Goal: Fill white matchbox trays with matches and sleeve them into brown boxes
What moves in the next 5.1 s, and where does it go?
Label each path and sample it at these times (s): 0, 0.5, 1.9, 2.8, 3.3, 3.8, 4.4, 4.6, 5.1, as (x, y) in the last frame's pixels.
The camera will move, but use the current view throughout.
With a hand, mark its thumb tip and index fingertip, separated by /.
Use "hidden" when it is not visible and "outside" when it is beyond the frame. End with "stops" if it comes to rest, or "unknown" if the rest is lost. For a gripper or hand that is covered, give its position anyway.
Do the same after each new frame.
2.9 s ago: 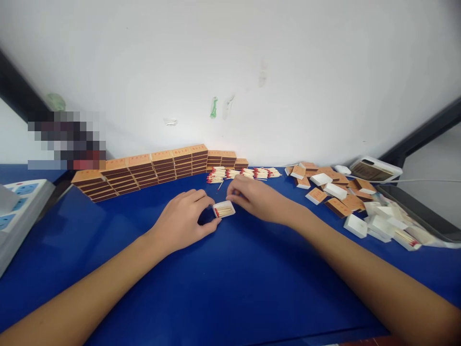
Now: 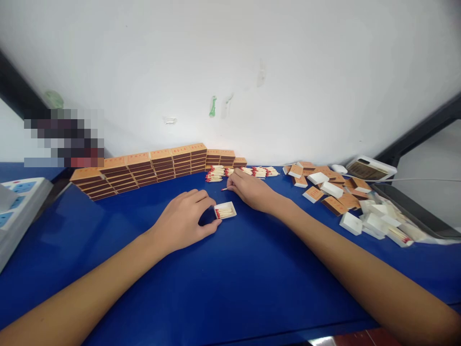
red-tipped match: (227, 188) (224, 206) hidden hidden hidden hidden hidden hidden hidden
small bunch of red-tipped matches: hidden hidden (248, 182) (244, 192) (243, 193) (244, 193) (242, 193) (227, 204) (225, 210)
right hand: (230, 185)/(230, 189) (229, 206)/(229, 211) (250, 182)/(252, 186) (246, 192)/(250, 195) (247, 192)/(250, 193) (250, 191)/(251, 195) (246, 191)/(248, 194) (234, 201)/(235, 204) (230, 209)/(232, 211)

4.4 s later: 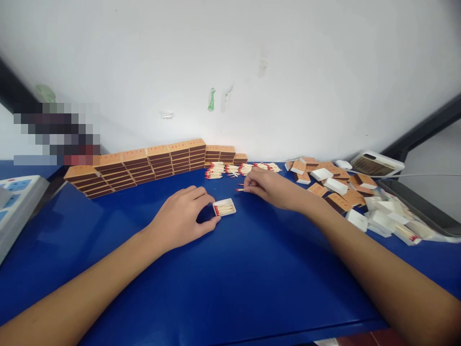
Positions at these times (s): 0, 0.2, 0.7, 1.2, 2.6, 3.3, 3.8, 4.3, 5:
small bunch of red-tipped matches: (242, 190) (226, 202) (224, 208) (225, 208) hidden hidden hidden hidden hidden
red-tipped match: hidden hidden hidden hidden (249, 177) (249, 179) (249, 181) (251, 182) (225, 208)
right hand: (246, 188)/(248, 192) (233, 199)/(235, 202) (229, 207)/(231, 209) (231, 204)/(232, 207) (253, 176)/(251, 176) (252, 179)/(253, 181) (252, 181)/(254, 184) (252, 182)/(256, 185) (228, 207)/(231, 210)

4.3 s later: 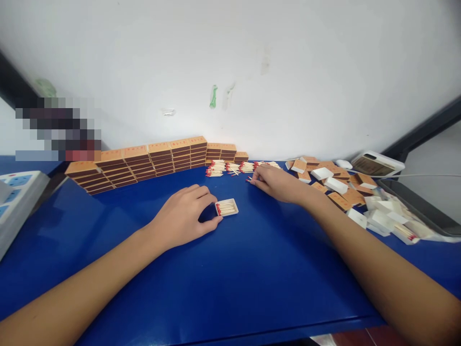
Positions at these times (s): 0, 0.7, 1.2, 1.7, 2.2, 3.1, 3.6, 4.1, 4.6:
red-tipped match: (251, 181) (225, 206) hidden hidden hidden hidden hidden hidden hidden
red-tipped match: hidden hidden hidden hidden hidden hidden (261, 173) (259, 175) (229, 197)
right hand: (253, 181)/(257, 184) (229, 205)/(231, 208) (253, 181)/(258, 182) (253, 174)/(253, 174) (253, 175)/(252, 179) (255, 176)/(255, 180) (266, 173)/(265, 176) (263, 174)/(264, 178) (236, 196)/(237, 198)

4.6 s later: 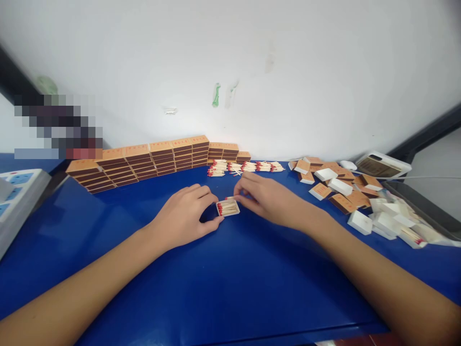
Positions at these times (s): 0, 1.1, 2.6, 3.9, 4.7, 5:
right hand: (238, 196)/(239, 198) (243, 176)/(245, 178) (240, 175)/(243, 178) (259, 177)/(262, 180) (267, 176)/(271, 180) (266, 176)/(268, 177)

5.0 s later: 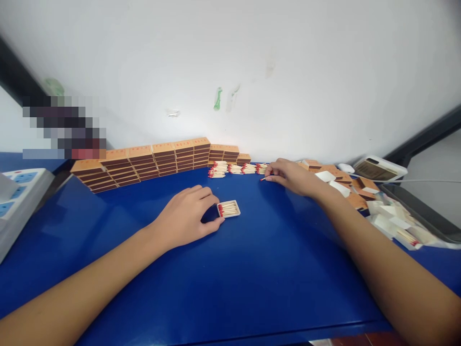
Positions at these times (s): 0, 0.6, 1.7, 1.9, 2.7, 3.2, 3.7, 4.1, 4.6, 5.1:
red-tipped match: (265, 179) (229, 202) (227, 208) (226, 208) (227, 208) hidden hidden hidden hidden hidden
right hand: (266, 177)/(268, 178) (237, 201)/(241, 204) (232, 211)/(229, 216) (232, 212)/(229, 217) (233, 205)/(234, 207) (242, 176)/(238, 176) (241, 178)/(243, 178) (242, 181)/(246, 183) (242, 180)/(244, 181) (239, 183)/(241, 184)

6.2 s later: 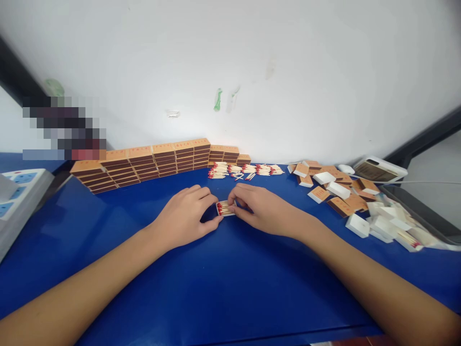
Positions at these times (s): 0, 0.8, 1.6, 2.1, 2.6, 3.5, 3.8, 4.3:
small bunch of red-tipped matches: hidden (239, 178) (235, 184) (234, 184) (229, 203) hidden hidden hidden
right hand: (233, 206)/(233, 209) (244, 180)/(243, 179) (241, 184)/(243, 188) (239, 183)/(238, 184) (236, 200)/(237, 203) (259, 176)/(254, 176) (256, 177)/(252, 178) (256, 179)/(257, 183)

